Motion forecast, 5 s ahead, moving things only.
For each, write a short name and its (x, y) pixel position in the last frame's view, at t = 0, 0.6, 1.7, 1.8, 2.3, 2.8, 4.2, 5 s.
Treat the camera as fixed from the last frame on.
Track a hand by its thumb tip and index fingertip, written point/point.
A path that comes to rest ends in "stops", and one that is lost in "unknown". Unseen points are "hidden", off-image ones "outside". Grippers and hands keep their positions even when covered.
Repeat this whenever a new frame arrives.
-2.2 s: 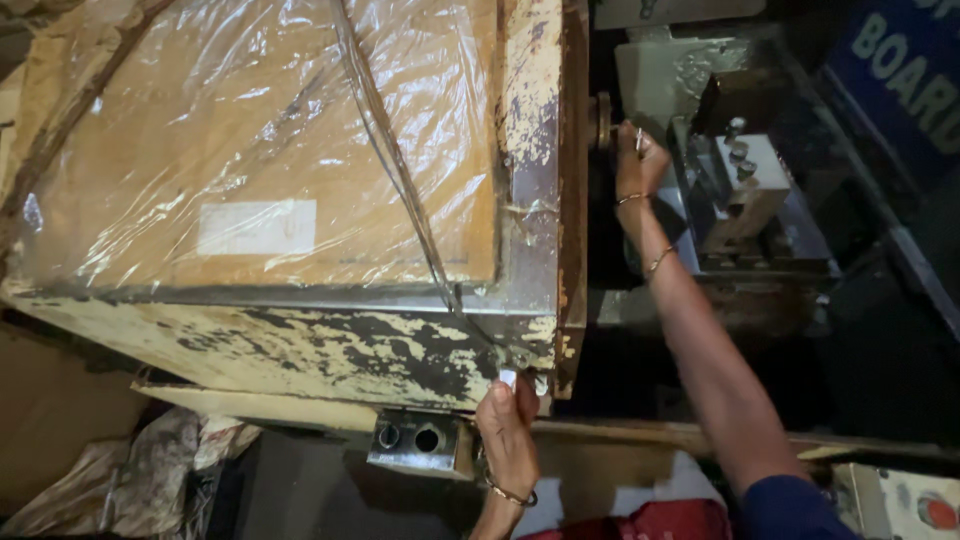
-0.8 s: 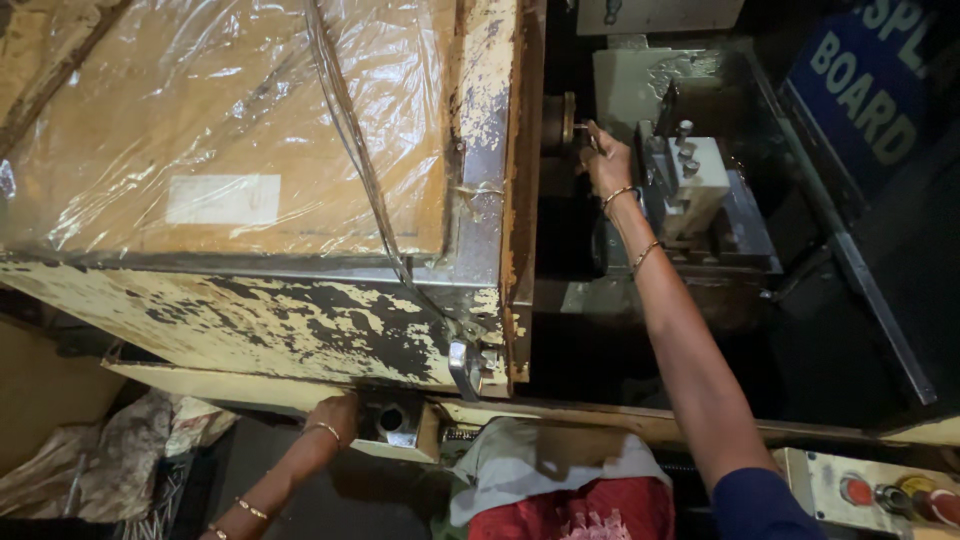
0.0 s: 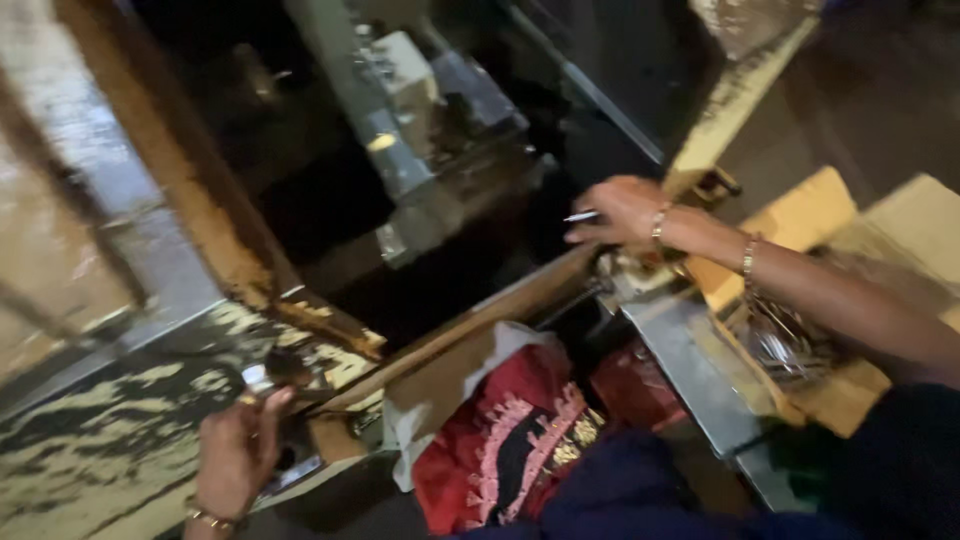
sliding machine door with plastic-covered cardboard: (53, 285) (218, 190) (441, 120) (441, 119) (436, 107) (369, 106) stops
steel pin: (581, 218) (682, 248) outside hidden hidden hidden hidden hidden
dark cloth: hidden hidden (959, 496) (959, 490) outside (804, 327) hidden hidden
left hand: (286, 394)/(282, 403) (458, 316)/(453, 322) (634, 173)/(615, 189) (633, 174)/(614, 191) (637, 194)/(612, 190) (678, 274)/(644, 225) (374, 259)/(262, 199) (245, 150)/(96, 98)
right hand: (574, 240)/(591, 225) (678, 263)/(696, 253) outside (931, 470)/(949, 440) outside outside (663, 236)/(652, 107) (281, 129)/outside

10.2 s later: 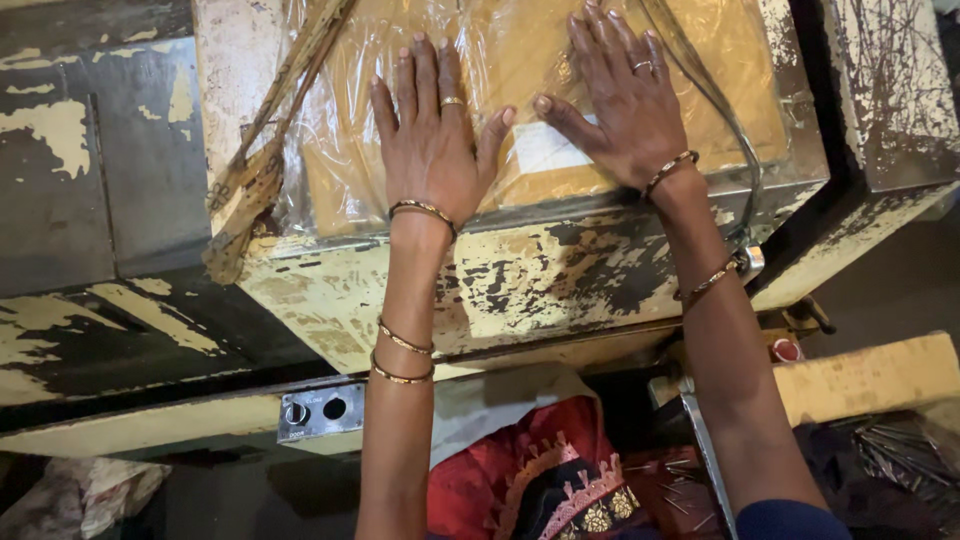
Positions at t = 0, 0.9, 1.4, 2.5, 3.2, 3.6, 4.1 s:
sliding machine door with plastic-covered cardboard: (547, 120) (547, 120) (547, 120) (259, 123) (194, 123) (194, 117) (185, 114)
steel pin: hidden hidden hidden hidden (582, 265) (537, 164) (529, 152)
left hand: (504, 109)/(437, 43) (525, 127)/(475, 69) (771, 307)/(741, 276) (478, 301)/(493, 341) (431, 299)/(442, 341) (439, 306)/(453, 343) (434, 309)/(446, 342)
right hand: (539, 105)/(579, 14) (950, 367)/outside (827, 477)/(814, 442) unknown

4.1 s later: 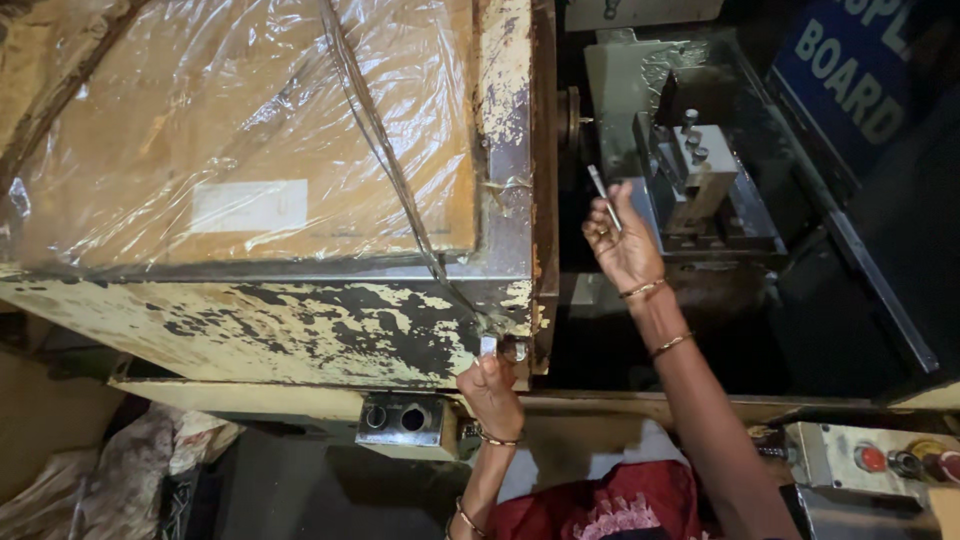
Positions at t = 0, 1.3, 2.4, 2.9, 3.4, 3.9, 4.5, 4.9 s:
sliding machine door with plastic-covered cardboard: (282, 174) (262, 171) (254, 171) (250, 176) (248, 174) (238, 178) (230, 180) (241, 179)
steel pin: (605, 198) hidden (585, 113) (582, 115) (581, 112) (575, 114) stops
left hand: (484, 356)/(497, 388) (467, 364)/(489, 385) (465, 367)/(478, 389) (463, 366)/(473, 391) (459, 371)/(466, 394) (443, 370)/(461, 388) (445, 374)/(457, 392) (458, 372)/(473, 389)
right hand: (626, 190)/(611, 191) (587, 108)/(581, 106) (605, 103)/(595, 107) (605, 105)/(588, 107) (604, 103)/(589, 107) (594, 103)/(578, 107) (593, 93)/(587, 105) (575, 106)/(576, 114)

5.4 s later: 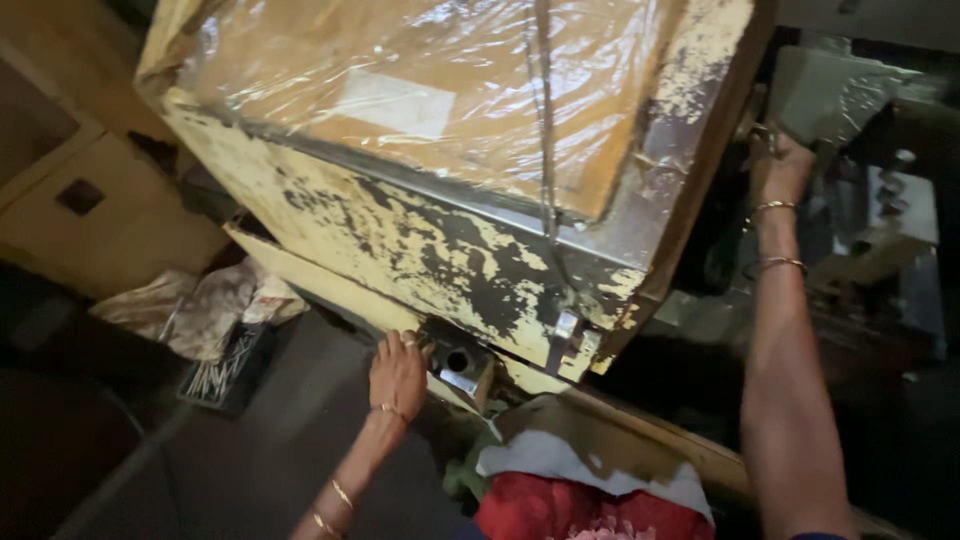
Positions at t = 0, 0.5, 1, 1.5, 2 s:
sliding machine door with plastic-covered cardboard: (420, 90) (420, 90) (420, 90) (435, 101) (544, 164)
steel pin: (773, 141) (769, 147) (772, 151) (751, 260) outside
left hand: (433, 349)/(414, 336) (426, 337)/(418, 353) (424, 345)/(424, 340) (550, 337)/(550, 346) (588, 353)/(582, 355)
right hand: (760, 134)/(753, 143) (762, 152)/(766, 131) (756, 159)/(770, 127) (736, 268)/(738, 265) outside

